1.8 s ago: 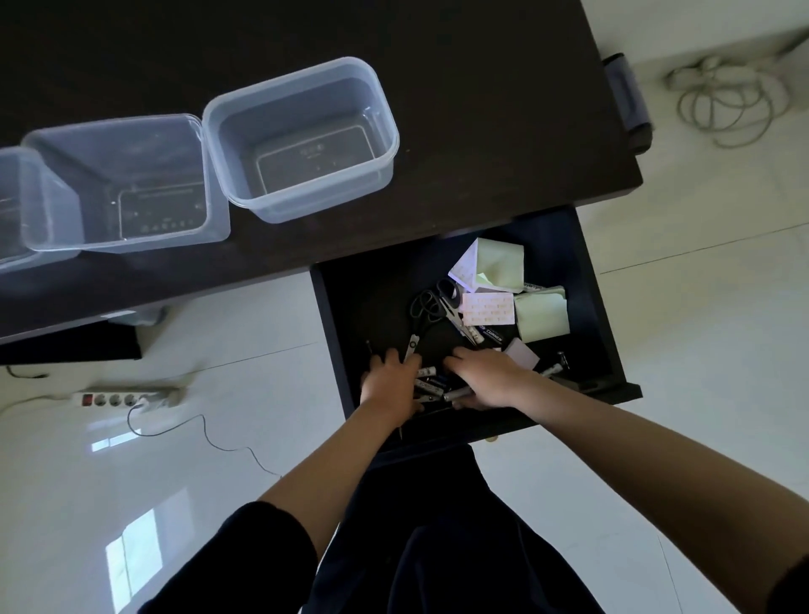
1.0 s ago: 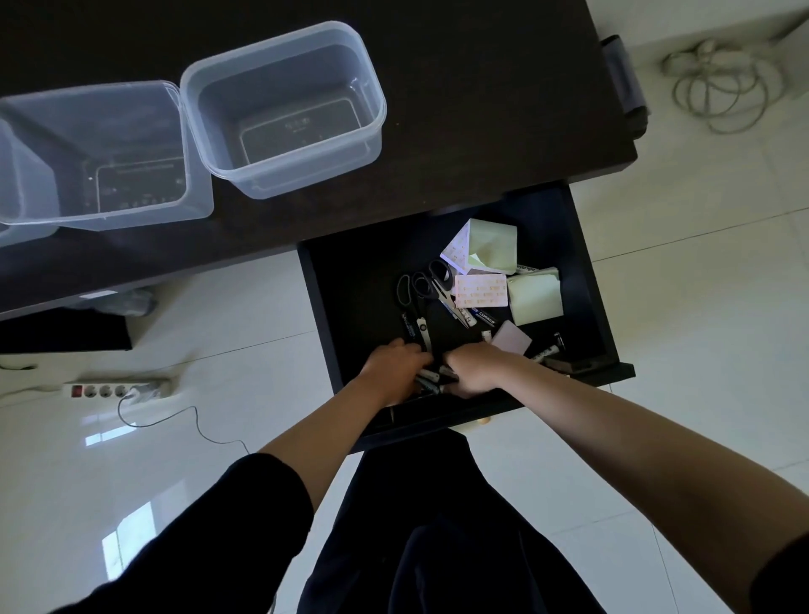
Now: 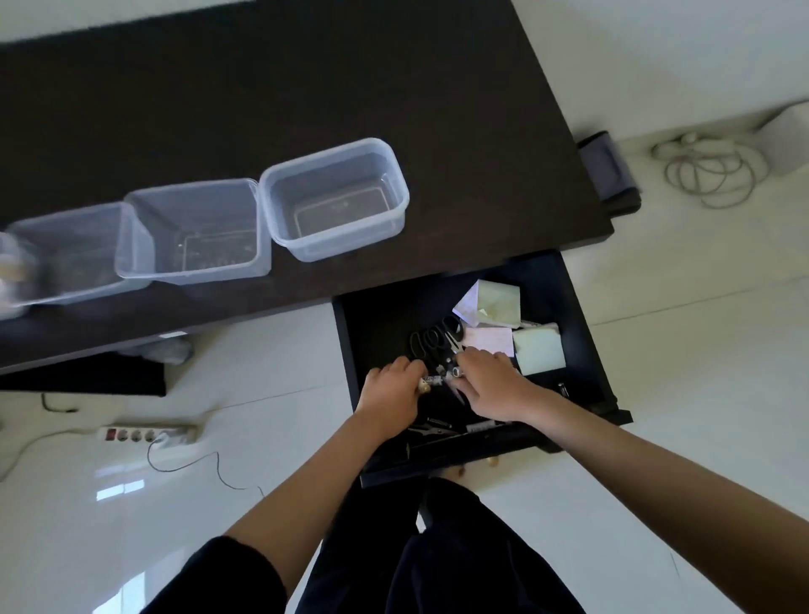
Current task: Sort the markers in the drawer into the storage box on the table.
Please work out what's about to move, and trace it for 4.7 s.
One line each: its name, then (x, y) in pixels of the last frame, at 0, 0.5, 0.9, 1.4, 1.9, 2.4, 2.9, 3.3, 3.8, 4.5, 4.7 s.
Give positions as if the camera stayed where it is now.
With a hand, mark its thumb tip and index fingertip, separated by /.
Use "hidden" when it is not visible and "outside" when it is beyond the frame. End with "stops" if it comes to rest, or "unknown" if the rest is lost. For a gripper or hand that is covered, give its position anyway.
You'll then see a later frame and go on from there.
bunch of short white markers: (427, 382) (250, 311) (73, 259) (83, 255) (75, 251) stops
bunch of white and dark markers: (451, 373) (266, 293) (70, 237) (96, 260) (98, 271) stops
bunch of blue and black markers: hidden hidden hidden hidden hidden hidden hidden (493, 379) (500, 382) (497, 399) (502, 403)
bunch of two black-handled scissors: (423, 346) (423, 346) (423, 346) (423, 346) (423, 346) (423, 346) (423, 346) (423, 346) (427, 345) (406, 347) (411, 355)
plain purple sticky note pad: hidden hidden hidden hidden hidden (504, 393) (501, 409) (505, 341) (497, 340) stops
left hand: (413, 387)/(421, 372) (218, 320)/(230, 306) (13, 260)/(30, 252) (20, 256)/(33, 234) (189, 316)/(195, 301) (446, 399)/(442, 380) (427, 425)/(437, 411) (427, 404)/(434, 395) (470, 387)/(469, 348) (454, 397)/(449, 355) (464, 411)/(464, 384)
right hand: (451, 376)/(460, 381) (244, 301)/(261, 301) (30, 241)/(51, 237) (76, 246)/(71, 239) (235, 308)/(231, 303) (506, 399)/(502, 372) (514, 402)/(501, 382) (528, 330)/(523, 325) (503, 383)/(492, 357) (495, 389)/(480, 367) (506, 400)/(489, 380)

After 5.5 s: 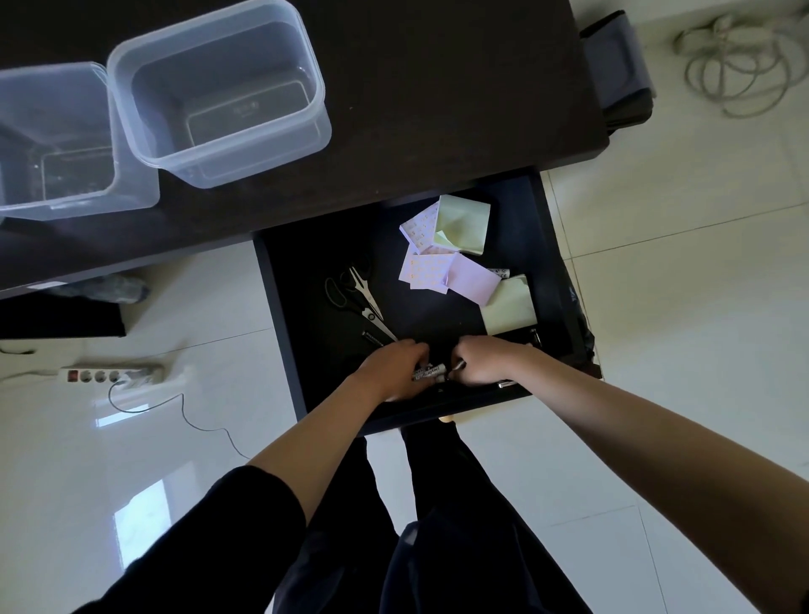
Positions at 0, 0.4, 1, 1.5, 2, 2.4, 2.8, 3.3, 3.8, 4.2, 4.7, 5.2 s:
bunch of short white markers: (427, 372) (431, 370) (417, 360) (238, 295) outside outside outside outside outside outside hidden hidden
bunch of blue and black markers: (456, 367) (458, 367) (457, 338) (279, 264) outside outside outside outside outside outside hidden hidden
left hand: (434, 380)/(421, 365) (439, 377)/(440, 370) (426, 371)/(424, 366) (227, 309)/(232, 314) outside outside outside (313, 328)/(323, 310) (371, 376)/(361, 352) (371, 371)/(368, 334) (360, 373)/(374, 358) (347, 316)/(345, 287)
right hand: (453, 378)/(466, 379) (452, 379)/(450, 378) (447, 350)/(444, 345) (243, 283)/(245, 279) outside outside outside (390, 325)/(382, 321) (507, 350)/(505, 349) (503, 354)/(507, 355) (471, 364)/(469, 374) (462, 345)/(452, 348)

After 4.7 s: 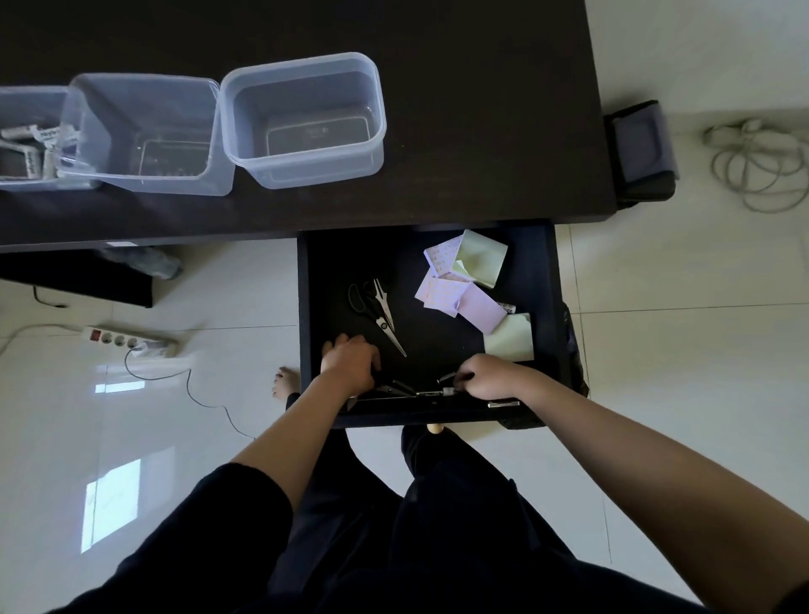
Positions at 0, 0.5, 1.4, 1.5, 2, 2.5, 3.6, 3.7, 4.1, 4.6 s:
bunch of black and gold markers: (399, 386) (399, 386) (422, 385) (421, 386) (417, 385) (418, 389) (429, 376) (433, 381) (432, 382) (408, 351)
bunch of white labelled markers: (446, 386) (448, 383) (447, 388) (447, 388) (442, 387) (447, 387) (507, 312) (506, 311) (506, 316) (486, 312)
plain purple sticky note pad: (480, 308) (480, 308) (480, 308) (480, 308) (480, 308) (480, 308) (476, 306) (478, 307) (473, 312) (455, 336)
left hand: (365, 374)/(379, 364) (363, 320)/(367, 294) (417, 382)/(419, 351) (414, 380)/(419, 353) (410, 391)/(421, 380) (419, 393)/(421, 389) (433, 374)/(427, 372) (438, 387)/(431, 376) (434, 381)/(428, 378) (418, 355)/(411, 355)
right hand: (467, 385)/(463, 395) (462, 367)/(452, 368) (462, 380)/(446, 367) (461, 384)/(443, 375) (453, 385)/(437, 380) (441, 392)/(439, 390) (500, 311)/(500, 313) (502, 309)/(503, 306) (499, 314)/(491, 306) (479, 317)/(485, 312)

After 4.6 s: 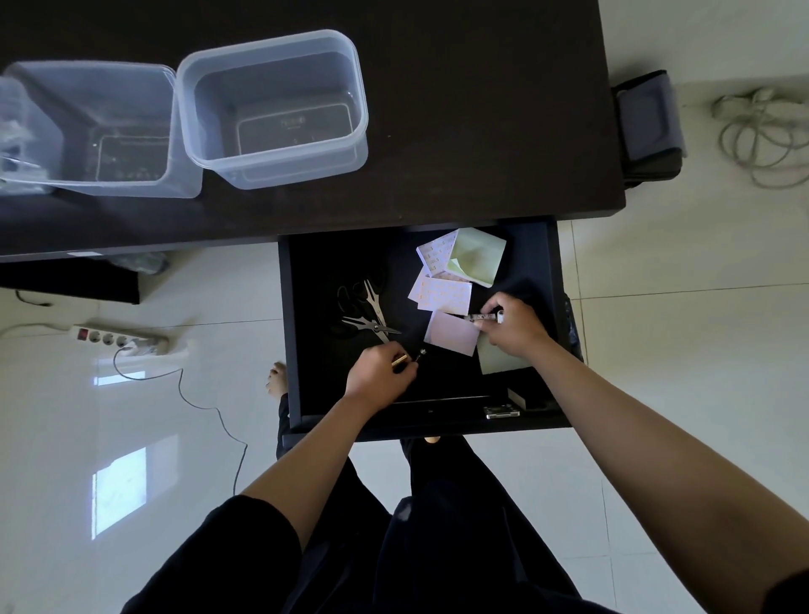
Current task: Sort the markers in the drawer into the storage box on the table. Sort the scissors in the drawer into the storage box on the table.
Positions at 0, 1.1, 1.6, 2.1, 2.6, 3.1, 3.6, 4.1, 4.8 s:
bunch of black and gold markers: (406, 360) (343, 321) outside outside outside outside outside hidden hidden
bunch of white labelled markers: (485, 317) (428, 289) (37, 182) (3, 133) (4, 137) (20, 158) (20, 158) hidden hidden
pale green sticky note pad: (499, 357) (499, 357) (499, 357) (499, 357) (499, 357) (499, 357) (487, 357) (492, 377) (482, 364)
pink patterned sticky note pad: (445, 296) (445, 296) (445, 296) (445, 296) (445, 296) (445, 296) (445, 296) (445, 305) (389, 329)
lilac patterned sticky note pad: (436, 252) (436, 252) (436, 252) (436, 252) (436, 252) (436, 252) (436, 252) (431, 257) (407, 276)
left hand: (416, 364)/(408, 365) (353, 324)/(350, 325) outside outside outside (206, 284)/(210, 271) (430, 363)/(428, 318) (434, 328)/(442, 290) (382, 366)/(381, 310)
right hand: (478, 323)/(484, 318) (413, 288)/(411, 282) outside outside outside (242, 288)/(235, 279) (479, 361)/(485, 318) (491, 374)/(497, 348) (471, 307)/(469, 271)

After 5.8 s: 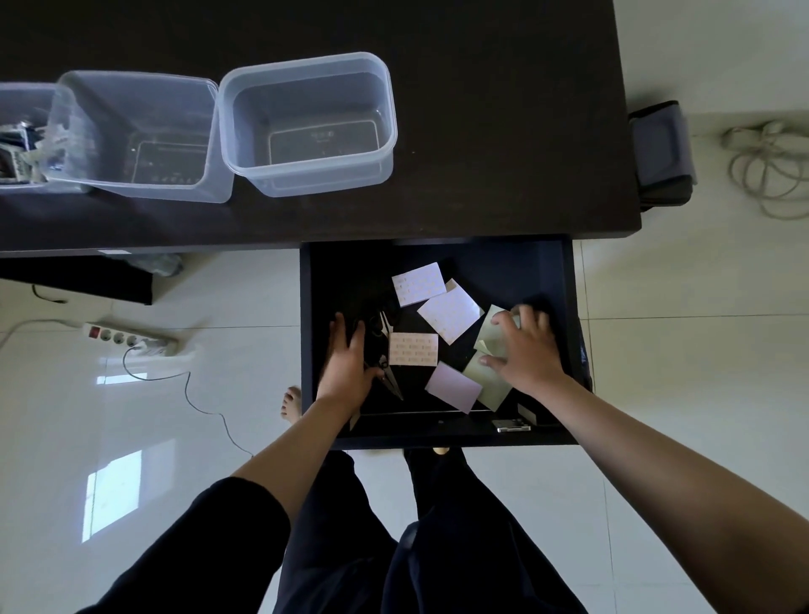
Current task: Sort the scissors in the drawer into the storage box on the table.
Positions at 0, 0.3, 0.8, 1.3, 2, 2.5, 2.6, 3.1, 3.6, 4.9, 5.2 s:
bunch of two black-handled scissors: (380, 356) (382, 355) (386, 361) (399, 362) (366, 348) (312, 324) (284, 313) (62, 181) (149, 138) stops
black-handled scissors: hidden (417, 385) (417, 385) (417, 385) (412, 378) (380, 326) (359, 317) (105, 234) (114, 140) (153, 158) (153, 158)
curled yellow-green sticky note pad: (497, 332) (498, 328) (513, 329) stops
pink patterned sticky note pad: (413, 349) (413, 349) (411, 356) (455, 325) stops
left hand: (380, 368)/(356, 316) (385, 365)/(364, 318) (391, 371)/(375, 331) (398, 386)/(396, 344) (364, 359)/(355, 331) (307, 345)/(295, 315) (279, 333)/(265, 301) (35, 199)/(21, 155) (123, 132)/(123, 104) (73, 186)/(47, 120) (196, 316)/(202, 268)
right hand: (480, 356)/(496, 323) (482, 357)/(497, 314) (423, 373)/(410, 331) (461, 353)/(461, 316) (427, 381)/(427, 369) (421, 336)/(414, 327) (408, 327)/(405, 316) (238, 262)/(233, 247) (218, 198)/(216, 178) (159, 138)/(160, 129) (269, 298)/(267, 287)

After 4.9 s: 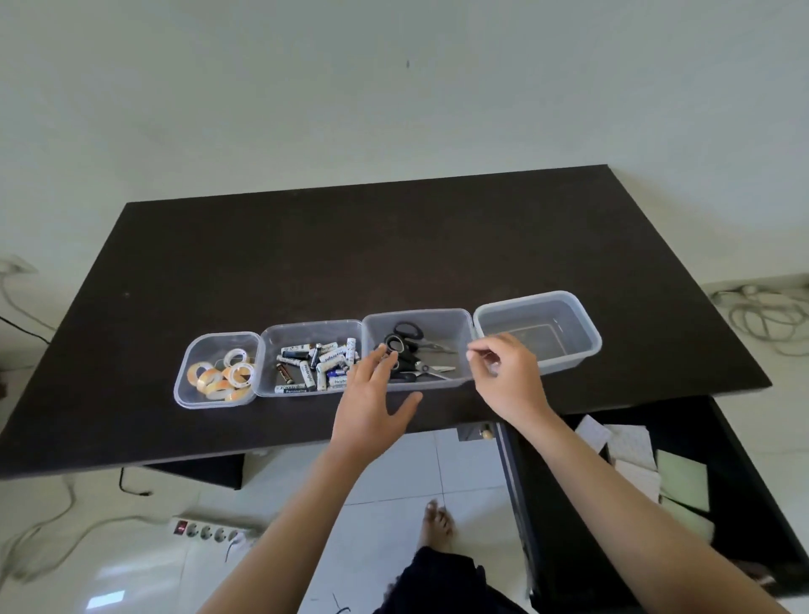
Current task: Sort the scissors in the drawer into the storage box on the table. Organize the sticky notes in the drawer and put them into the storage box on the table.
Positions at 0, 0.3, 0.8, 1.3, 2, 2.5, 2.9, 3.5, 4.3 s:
curled yellow-green sticky note pad: (684, 480) (684, 480) (684, 480) (668, 472) (671, 471) (641, 515) (604, 525) (614, 512) (618, 476)
pale patterned pad with yellow back: (631, 444) (631, 444) (631, 444) (631, 444) (631, 444) (630, 447) (618, 448) (673, 461) (622, 468)
left hand: (418, 390)/(395, 349) (509, 485)/(495, 444) (613, 524)/(587, 479) (674, 529)/(649, 505) (677, 491)/(650, 464) (635, 525)/(643, 498) (598, 534)/(597, 508) (609, 521)/(607, 493) (624, 477)/(604, 458)
right hand: (471, 354)/(469, 349) (556, 464)/(551, 455) (655, 530)/(649, 509) (689, 481)/(672, 453) (685, 476)/(672, 462) (654, 444)/(648, 431) (642, 467)/(638, 425) (694, 465)/(695, 437) (653, 492)/(644, 448)

